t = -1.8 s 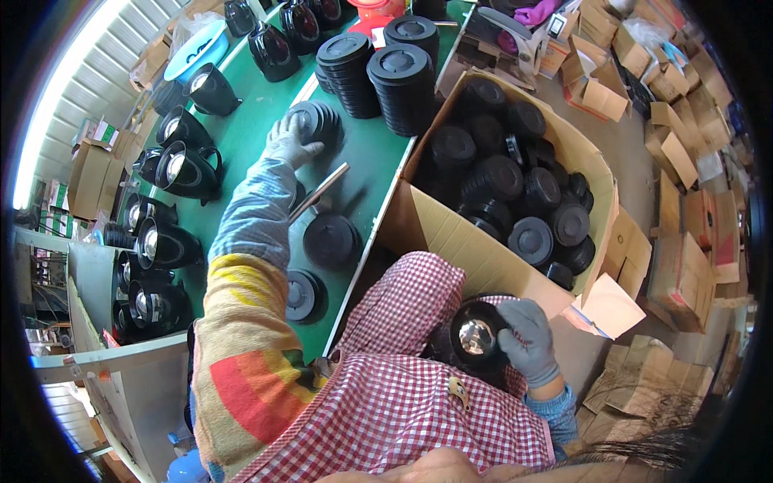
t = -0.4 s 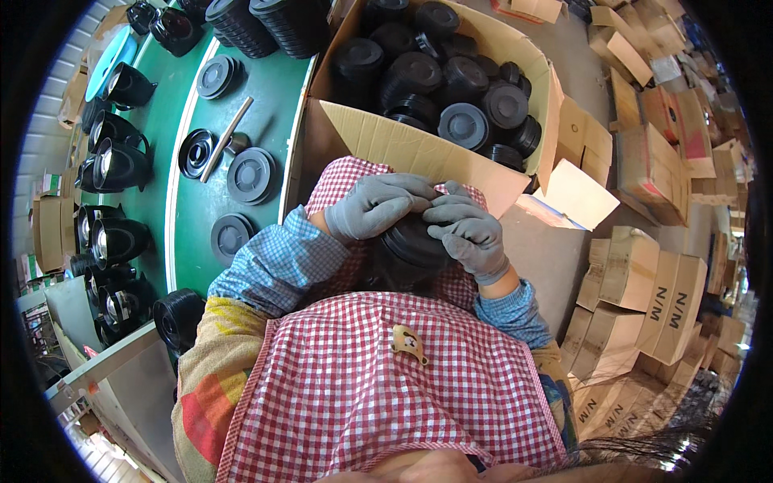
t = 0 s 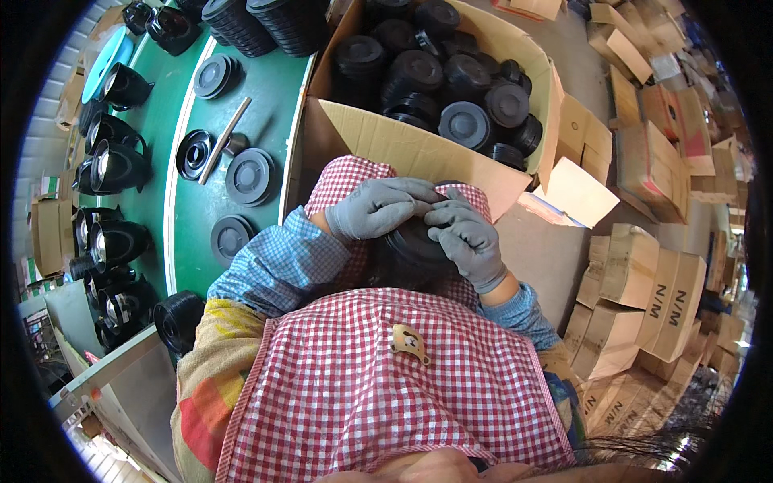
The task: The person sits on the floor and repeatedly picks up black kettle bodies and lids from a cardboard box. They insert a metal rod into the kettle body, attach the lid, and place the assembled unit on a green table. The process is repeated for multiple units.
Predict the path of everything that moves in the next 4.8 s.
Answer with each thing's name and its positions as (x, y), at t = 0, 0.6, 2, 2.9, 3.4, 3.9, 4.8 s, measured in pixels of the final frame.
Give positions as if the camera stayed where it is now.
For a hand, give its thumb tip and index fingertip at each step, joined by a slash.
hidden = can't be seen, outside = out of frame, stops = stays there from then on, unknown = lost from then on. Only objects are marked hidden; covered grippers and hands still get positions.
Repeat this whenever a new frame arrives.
round black lid: (419, 233) (426, 233) (416, 231) (398, 229) (387, 227) hidden hidden
left hand: (409, 207)/(427, 213) (414, 241)/(433, 222) (417, 204)/(420, 192) (458, 212)/(467, 198) (450, 214)/(450, 204) (445, 198)/(439, 195) (433, 226)/(428, 215)
right hand: (436, 239)/(434, 240) (468, 217)/(439, 193) (431, 269)/(424, 191) (402, 283)/(374, 268) (406, 272)/(373, 239) (406, 256)/(382, 199) (385, 293)/(355, 258)

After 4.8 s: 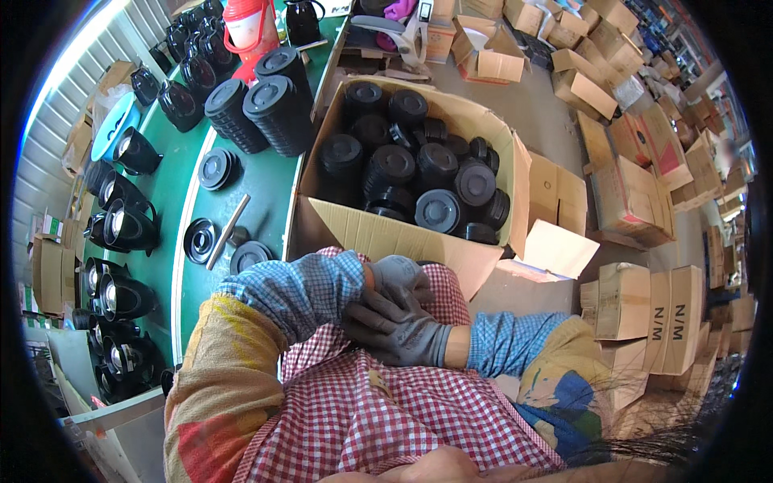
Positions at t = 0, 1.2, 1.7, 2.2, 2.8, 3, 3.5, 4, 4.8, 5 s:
black kettle body: hidden (391, 328) (176, 197) (177, 124) stops
round black lid: hidden (427, 314) (228, 176) hidden hidden hidden hidden hidden hidden hidden
black kettle body: (137, 152) (137, 152) (137, 152) (137, 152) (135, 147) (119, 128) (201, 174) (416, 333) (391, 321) (393, 319)
left hand: (415, 305)/(411, 296) (322, 305)/(332, 320) (165, 235)/(170, 216) (177, 129)/(174, 136) (146, 149)/(135, 139) (131, 135)/(120, 126) (210, 217)/(194, 200) (360, 353)/(362, 307) (344, 289)/(348, 262) (345, 283)/(352, 255)
right hand: (374, 364)/(346, 335) (440, 303)/(436, 271) (405, 240)/(401, 215) (420, 274)/(421, 258) (437, 284)/(436, 269) (438, 283)/(436, 268) (365, 239)/(366, 198) (427, 298)/(404, 282) (397, 332)/(400, 299) (404, 335)/(394, 301)

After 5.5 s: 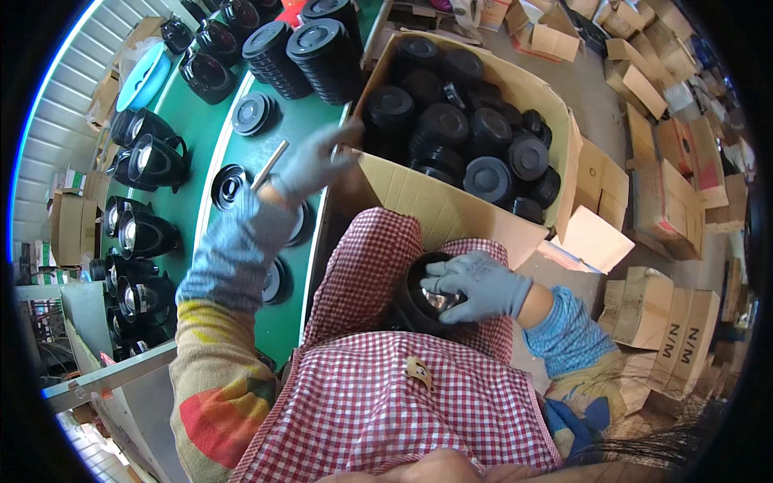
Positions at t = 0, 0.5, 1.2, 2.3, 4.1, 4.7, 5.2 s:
black kettle body: (429, 296) (427, 284) (421, 325) stops
round black lid: (314, 39) (318, 39) (472, 247) (466, 275) (442, 288) (433, 297) (425, 296)
left hand: (358, 154)/(358, 126) (313, 51)/(309, 33) (428, 245)/(449, 225) (420, 237)/(443, 223) (419, 292)/(432, 278) (441, 265)/(449, 252) (452, 241)/(459, 251)
right hand: (443, 316)/(423, 282) (435, 313)/(423, 268) (521, 252)/(499, 229) (488, 305)/(482, 265) (491, 259)/(492, 198) (434, 323)/(414, 271) (434, 328)/(403, 296)

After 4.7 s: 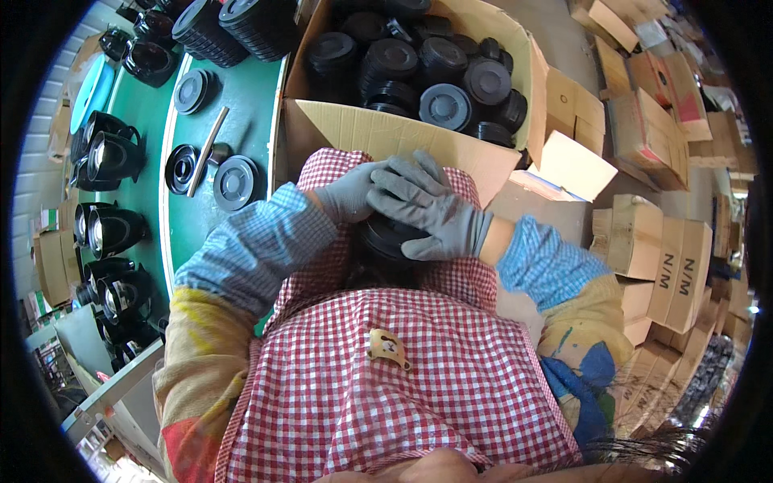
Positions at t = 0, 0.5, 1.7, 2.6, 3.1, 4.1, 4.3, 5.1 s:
round black lid: (396, 229) (388, 231) hidden (394, 226) (394, 226) (407, 231) (411, 225) (392, 201)
metal T-handle wrench: (210, 151) (210, 151) (210, 151) (213, 147) (393, 190) (407, 209) (410, 203) (393, 186)
left hand: (400, 195)/(408, 181) (411, 169)/(422, 180) (432, 194)/(427, 192) (208, 170)/(202, 169) (356, 207)/(359, 184) (379, 234)/(379, 209) (390, 233)/(369, 221) (385, 168)/(379, 168)
right hand: (401, 258)/(369, 202) (401, 263)/(360, 231) (373, 265)/(341, 230) (461, 184)/(449, 151) (424, 199)/(404, 160) (436, 210)/(405, 192) (427, 207)/(396, 190) (412, 211)/(383, 163)

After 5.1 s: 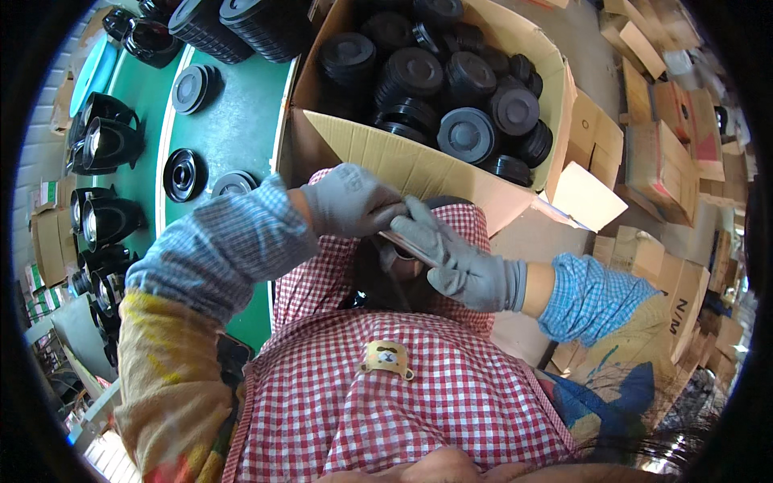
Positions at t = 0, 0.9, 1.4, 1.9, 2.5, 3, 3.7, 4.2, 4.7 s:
black kettle body: (389, 284) (387, 269) (154, 150) (149, 51) (160, 36) (152, 37) stops
round black lid: (401, 256) (385, 235) (177, 162) hidden hidden hidden hidden hidden hidden
metal T-handle wrench: (405, 249) (530, 198) (310, 129) (258, 138) (271, 138) (244, 151) (238, 142) stops
black kettle body: (106, 109) (106, 109) (106, 109) (106, 109) (106, 109) (98, 106) (82, 79) (297, 164) (411, 286)
left hand: (397, 215)/(390, 210) (349, 308)/(366, 307) (151, 203)/(153, 183) (151, 71)/(156, 68) (169, 35)/(168, 46) (106, 83)/(98, 85) (64, 89)/(64, 79) (253, 231)/(257, 214) (367, 330)/(378, 321)
right hand: (422, 276)/(396, 217) (514, 217)/(520, 183) (349, 154)/(335, 109) (296, 155)/(277, 125) (305, 159)/(290, 128) (277, 163)/(258, 133) (97, 296)/(72, 283) (341, 153)/(361, 80) (412, 249)/(383, 222)

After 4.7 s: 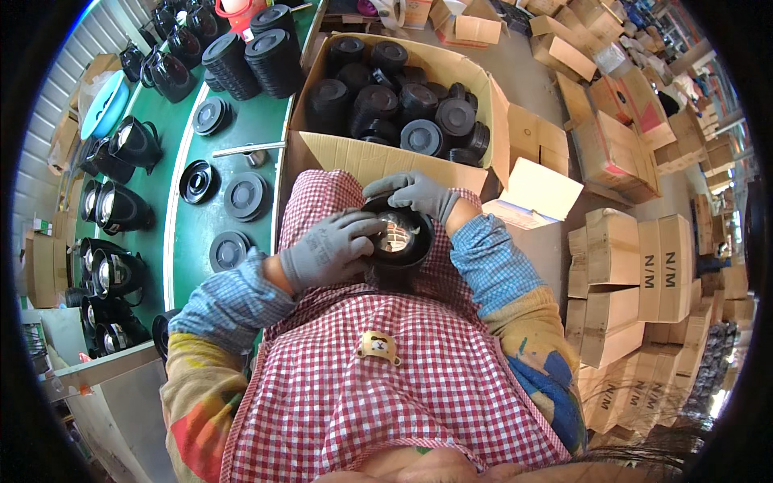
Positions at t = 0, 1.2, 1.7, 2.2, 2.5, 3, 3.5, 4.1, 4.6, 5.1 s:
black kettle body: (397, 242) (386, 232) (386, 228) (386, 228) (403, 236) (391, 241) stops
round black lid: (266, 43) (266, 43) (264, 46) (397, 152) (411, 185) (394, 201) (393, 212) (395, 211) (395, 208) (395, 204)
left hand: (365, 271)/(374, 250) (230, 103)/(224, 96) (257, 60)/(255, 45) (358, 156)/(360, 137) (392, 256)/(400, 226) (361, 185)/(383, 183) (375, 189)/(395, 195) (383, 198)/(396, 198) (370, 202)/(384, 201) (371, 204)/(383, 201)
right hand: (392, 205)/(367, 191) (392, 254)/(378, 213) (385, 183)/(379, 152) (435, 137)/(404, 147) (454, 173)/(425, 177) (416, 199)/(409, 204) (410, 207)/(421, 212) (410, 208)/(412, 214) (412, 194)/(402, 183) (401, 115)/(394, 104)

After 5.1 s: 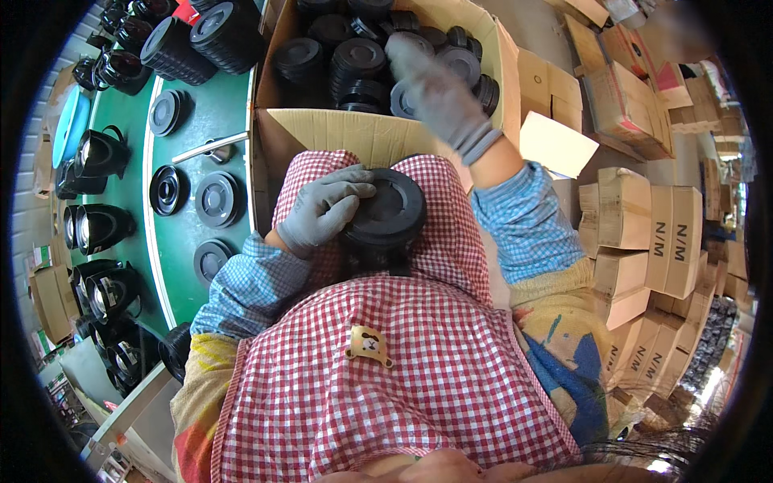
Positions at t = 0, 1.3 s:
left hand: (354, 200)/(369, 191) (392, 181)/(403, 160)
right hand: (385, 81)/(376, 64) (398, 236)/(355, 180)

